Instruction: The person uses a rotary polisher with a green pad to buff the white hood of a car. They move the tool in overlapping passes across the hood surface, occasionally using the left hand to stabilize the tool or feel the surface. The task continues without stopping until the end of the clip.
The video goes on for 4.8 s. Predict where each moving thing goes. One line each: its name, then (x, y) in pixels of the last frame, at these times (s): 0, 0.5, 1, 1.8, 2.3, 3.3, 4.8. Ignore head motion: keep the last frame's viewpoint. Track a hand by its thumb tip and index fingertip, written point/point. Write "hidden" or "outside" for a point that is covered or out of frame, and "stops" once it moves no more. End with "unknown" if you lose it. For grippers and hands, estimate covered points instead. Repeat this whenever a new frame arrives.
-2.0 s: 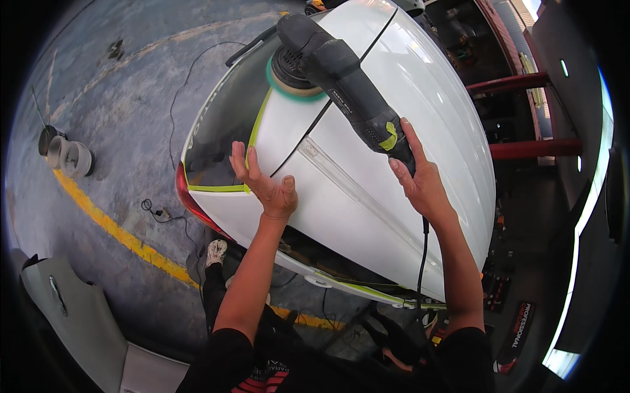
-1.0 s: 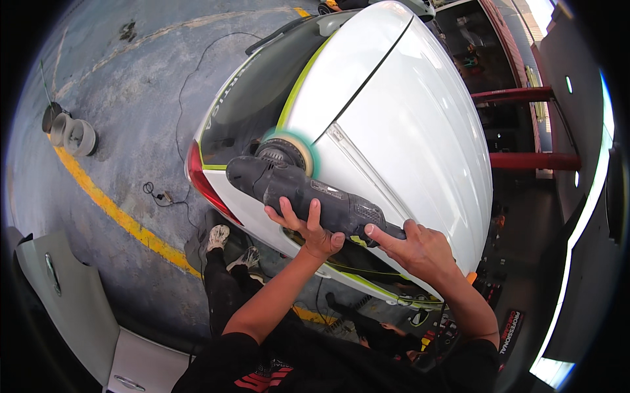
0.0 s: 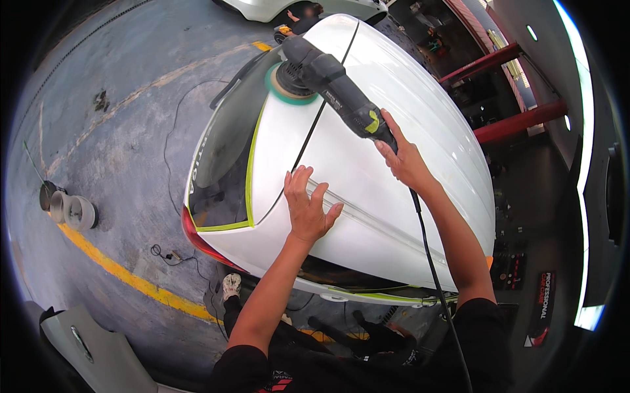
black rotary polisher with green pad: (333, 86) (369, 69) (367, 51) (380, 147) (408, 117) (429, 143) (404, 107)
left hand: (342, 201)/(324, 182) (339, 209)/(319, 193) (329, 205)/(311, 191) (380, 163)/(359, 148) (337, 179)/(320, 150) stops
right hand: (377, 142)/(385, 112) (396, 109)/(404, 88) (378, 76)/(390, 61) (353, 220)/(387, 191) (393, 166)/(413, 147) (415, 191)/(435, 177) (399, 155)/(420, 138)

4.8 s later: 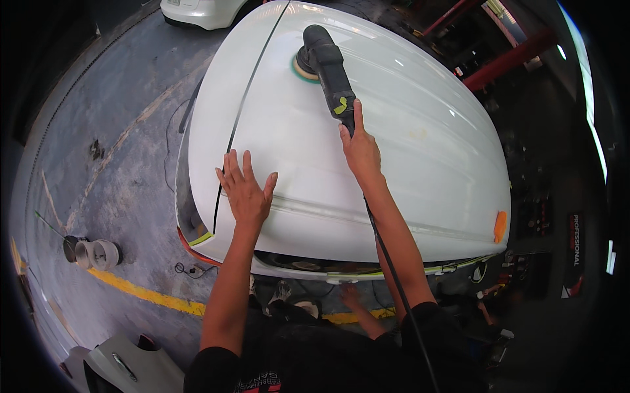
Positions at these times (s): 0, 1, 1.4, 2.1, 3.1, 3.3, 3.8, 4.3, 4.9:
black rotary polisher with green pad: (331, 76) (332, 74) (384, 108) (303, 102) (284, 95) (317, 103) (303, 99) (301, 92) (307, 97)
left hand: (272, 173)/(246, 152) (272, 174)/(245, 151) (273, 173)/(246, 152) (312, 80)/(284, 48) (293, 76)/(270, 46) (325, 88)/(306, 54) (313, 85)/(291, 51) (309, 78)/(287, 47) (314, 87)/(293, 56)
right hand: (341, 129)/(361, 102) (348, 131)/(365, 102) (389, 163)/(410, 144) (298, 161)/(306, 143) (282, 157)/(291, 135) (301, 163)/(314, 143) (289, 161)/(303, 141) (290, 168)/(298, 136) (290, 187)/(299, 143)

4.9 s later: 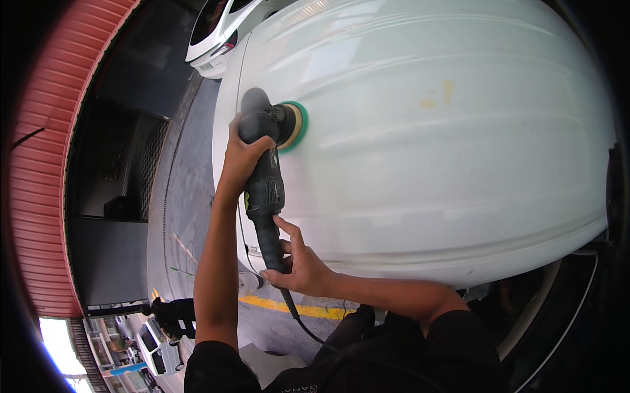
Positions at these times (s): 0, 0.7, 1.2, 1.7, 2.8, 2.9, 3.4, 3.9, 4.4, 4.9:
black rotary polisher with green pad: (264, 165) (256, 169) (448, 119) (429, 131) (404, 139) (370, 143) (232, 179) (243, 168) (263, 161) (267, 156)
left hand: (268, 146)/(243, 121) (261, 145)/(235, 119) (461, 86)/(427, 32) (447, 93)/(440, 64) (423, 100)/(415, 74) (384, 103)/(377, 76) (239, 143)/(231, 128) (247, 131)/(230, 108) (272, 121)/(256, 95) (274, 114)/(256, 89)
right hand: (264, 275)/(277, 218) (264, 269)/(274, 219) (451, 214)/(467, 181) (425, 223)/(451, 186) (405, 232)/(429, 196) (374, 229)/(401, 194) (246, 239)/(262, 204) (250, 243)/(269, 207) (262, 245)/(283, 207) (270, 238)/(292, 199)

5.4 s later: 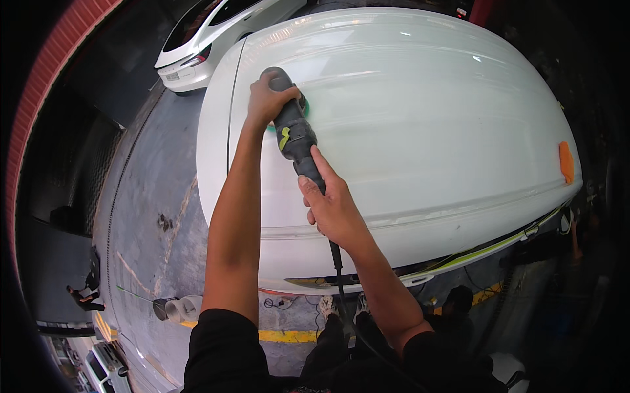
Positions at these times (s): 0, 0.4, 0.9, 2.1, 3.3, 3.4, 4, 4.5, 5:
black rotary polisher with green pad: (290, 120) (279, 123) (280, 120) (328, 101) (339, 86) (342, 85) (276, 133) (268, 126) (272, 122)
left hand: (297, 94)/(275, 76) (283, 94)/(267, 79) (285, 92)/(267, 79) (319, 76)/(317, 63) (323, 58)/(313, 50) (327, 59)/(319, 50) (262, 94)/(264, 87) (253, 94)/(256, 90) (257, 92)/(259, 89)
right hand: (300, 180)/(315, 156) (280, 188)/(293, 160) (291, 182)/(302, 157) (360, 144)/(371, 133) (370, 125)/(376, 112) (374, 125)/(380, 113) (303, 189)/(309, 158) (300, 181)/(300, 155) (301, 177)/(300, 153)

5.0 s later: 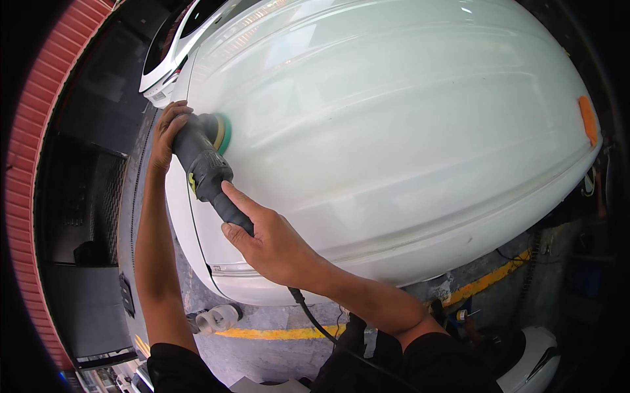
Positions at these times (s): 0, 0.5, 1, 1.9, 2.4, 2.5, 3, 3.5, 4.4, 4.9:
black rotary polisher with green pad: (199, 155) (287, 123) (344, 113) (185, 188) (223, 201) (205, 209) (217, 204) (408, 142) (229, 175) (339, 127)
left hand: (184, 119)/(191, 112) (267, 75)/(272, 67) (319, 61)/(331, 50) (174, 147)/(179, 139) (215, 149)/(220, 130) (196, 160)/(201, 142) (205, 153)/(213, 139) (406, 76)/(400, 66) (216, 119)/(221, 111) (337, 61)/(336, 60)
right hand: (228, 228)/(232, 188) (341, 219)/(339, 173) (380, 216)/(385, 166) (214, 261)/(218, 220) (253, 296)/(261, 252) (239, 295)/(242, 250) (253, 301)/(258, 254) (434, 275)/(446, 214) (266, 260)/(275, 213) (346, 228)/(369, 183)

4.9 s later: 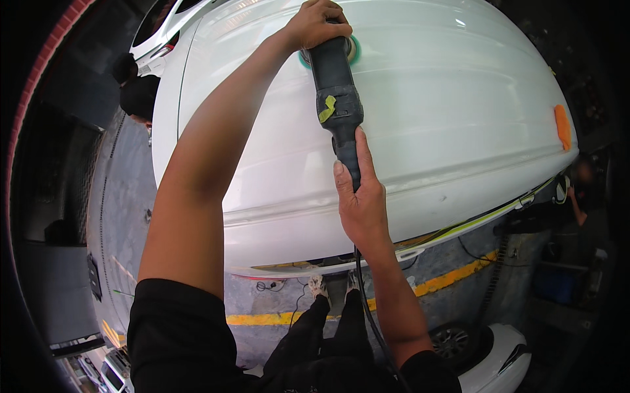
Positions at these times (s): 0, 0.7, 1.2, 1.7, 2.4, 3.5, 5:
black rotary polisher with green pad: (335, 84) (197, 129) (235, 157) (322, 158) (192, 211) (315, 222) (447, 185)
left hand: (339, 35)/(338, 34) (193, 85)/(197, 78) (224, 107)/(225, 103) (322, 93)/(320, 80) (177, 164)/(179, 153) (316, 194)/(305, 177) (462, 148)/(453, 127)
right hand: (335, 162)/(357, 129) (215, 206)/(226, 163) (277, 253)/(285, 202) (345, 266)/(359, 220) (234, 290)/(232, 249) (371, 312)/(379, 278) (456, 280)/(461, 251)

